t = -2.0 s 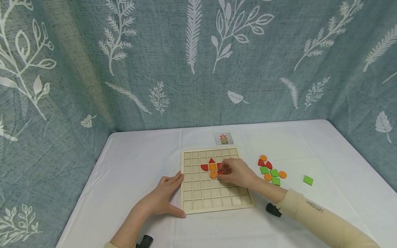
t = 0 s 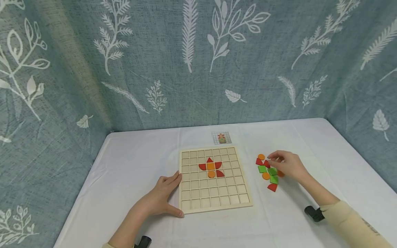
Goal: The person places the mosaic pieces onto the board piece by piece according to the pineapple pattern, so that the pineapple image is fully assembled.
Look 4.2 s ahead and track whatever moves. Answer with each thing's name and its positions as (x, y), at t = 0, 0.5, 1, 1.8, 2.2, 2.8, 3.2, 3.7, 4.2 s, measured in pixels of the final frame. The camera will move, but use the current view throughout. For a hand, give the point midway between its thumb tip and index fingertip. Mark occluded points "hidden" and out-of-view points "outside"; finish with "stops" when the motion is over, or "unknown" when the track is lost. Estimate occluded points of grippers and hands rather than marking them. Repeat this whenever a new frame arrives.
red quarter-circle tile: (259, 162) (259, 162) (259, 161) (253, 163) (253, 163) (251, 162) (247, 162) (232, 164) (210, 174)
right hand: (258, 159) (255, 161) (250, 161) (245, 160) (244, 160) (243, 163) (240, 163) (225, 166) (204, 174)

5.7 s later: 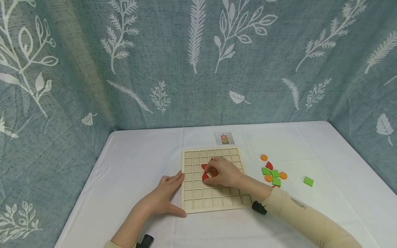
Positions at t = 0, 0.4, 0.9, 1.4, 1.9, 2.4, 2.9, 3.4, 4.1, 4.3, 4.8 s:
green square tile: (275, 174) (275, 174) (275, 174) (275, 174) (275, 174) (275, 174) (275, 174) (276, 173) (264, 169) (256, 169) (231, 175)
right hand: (197, 176) (199, 174) (200, 174) (209, 167) (233, 163) (255, 161) (264, 168) (268, 172) (257, 168) (248, 170) (225, 175)

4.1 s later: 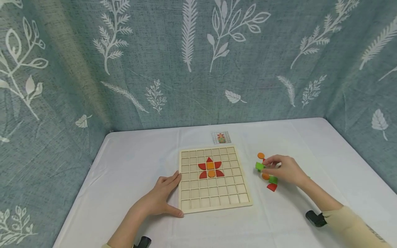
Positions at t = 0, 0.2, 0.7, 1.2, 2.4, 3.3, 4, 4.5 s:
green square tile: (260, 167) (251, 167) (227, 173) (213, 180) stops
right hand: (253, 167) (244, 168) (221, 173) (207, 179) (215, 171) (248, 150) (251, 154) (251, 155)

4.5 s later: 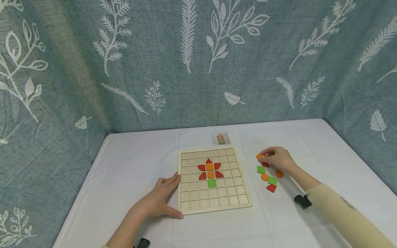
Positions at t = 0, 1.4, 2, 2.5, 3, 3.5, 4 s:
orange round tile: (260, 157) (223, 177) (221, 182) stops
right hand: (250, 156) (215, 176) (212, 181) (213, 180) (220, 167) (239, 162) (258, 163)

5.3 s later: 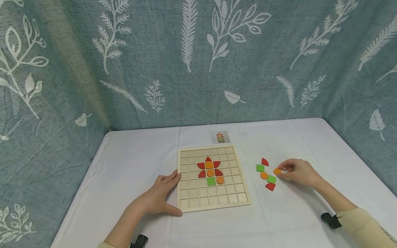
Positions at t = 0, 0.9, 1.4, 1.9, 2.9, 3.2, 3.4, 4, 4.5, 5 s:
orange round tile: (277, 172) (242, 166) (217, 170) (205, 178) (203, 183) stops
right hand: (267, 171) (233, 166) (209, 170) (197, 177) (195, 179) (207, 172) (218, 168) (246, 164) (255, 167) (254, 166)

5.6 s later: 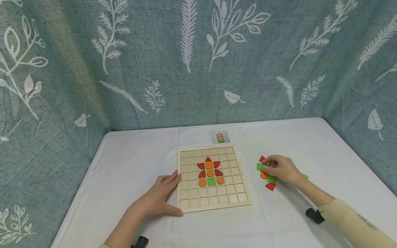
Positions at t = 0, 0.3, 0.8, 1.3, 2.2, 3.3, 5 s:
green square tile: (261, 167) (261, 166) (253, 163) (238, 168) (223, 190) stops
right hand: (253, 166) (254, 166) (246, 163) (231, 168) (216, 188) (228, 175) (253, 175)

